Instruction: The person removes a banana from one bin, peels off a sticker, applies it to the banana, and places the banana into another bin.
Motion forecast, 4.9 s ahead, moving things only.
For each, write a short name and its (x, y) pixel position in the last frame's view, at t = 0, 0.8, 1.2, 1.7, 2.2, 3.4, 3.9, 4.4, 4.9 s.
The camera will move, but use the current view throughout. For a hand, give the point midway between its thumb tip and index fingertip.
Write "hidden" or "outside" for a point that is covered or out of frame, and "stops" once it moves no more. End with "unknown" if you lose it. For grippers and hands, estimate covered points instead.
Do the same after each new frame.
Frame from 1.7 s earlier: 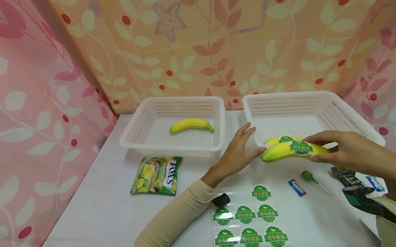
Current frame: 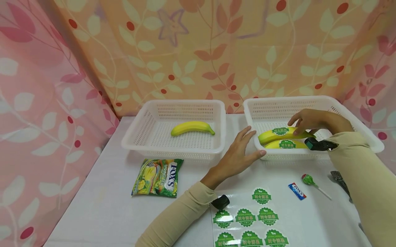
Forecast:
left hand: (261, 141) (260, 142) (261, 143) (250, 160) (180, 141) (135, 137) stops
right hand: (293, 132) (279, 137) (272, 151) (272, 153) (272, 153) (271, 150) (238, 129) (205, 121) (195, 120)

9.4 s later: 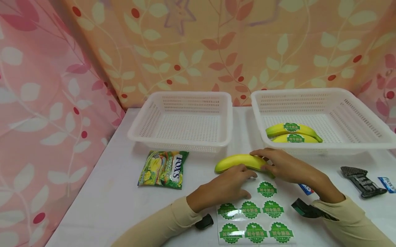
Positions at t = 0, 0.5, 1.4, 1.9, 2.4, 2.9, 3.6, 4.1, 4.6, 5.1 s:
sheet of green stickers: (252, 210) (247, 204) (245, 202) (246, 204) stops
round green sticker: (267, 189) (262, 181) (262, 180) (262, 172) (252, 163) (248, 166) (247, 168) (246, 167) stops
left hand: (254, 190) (249, 186) (251, 182) (251, 186) (250, 162) (246, 161) (245, 164) (245, 165) (244, 164) (242, 168)
right hand: (254, 163) (262, 168) (259, 187) (264, 174) (256, 171) (251, 163) (250, 167) (250, 164) (245, 165) (243, 169)

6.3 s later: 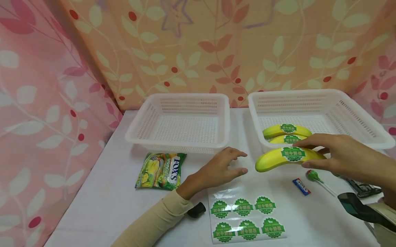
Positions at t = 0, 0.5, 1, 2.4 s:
yellow banana: (291, 156) (308, 146) (305, 130) hidden
round green sticker: (293, 154) (311, 145) (307, 129) hidden
left hand: (247, 164) (269, 139) (268, 136) unknown
right hand: (300, 158) (318, 147) (315, 132) unknown

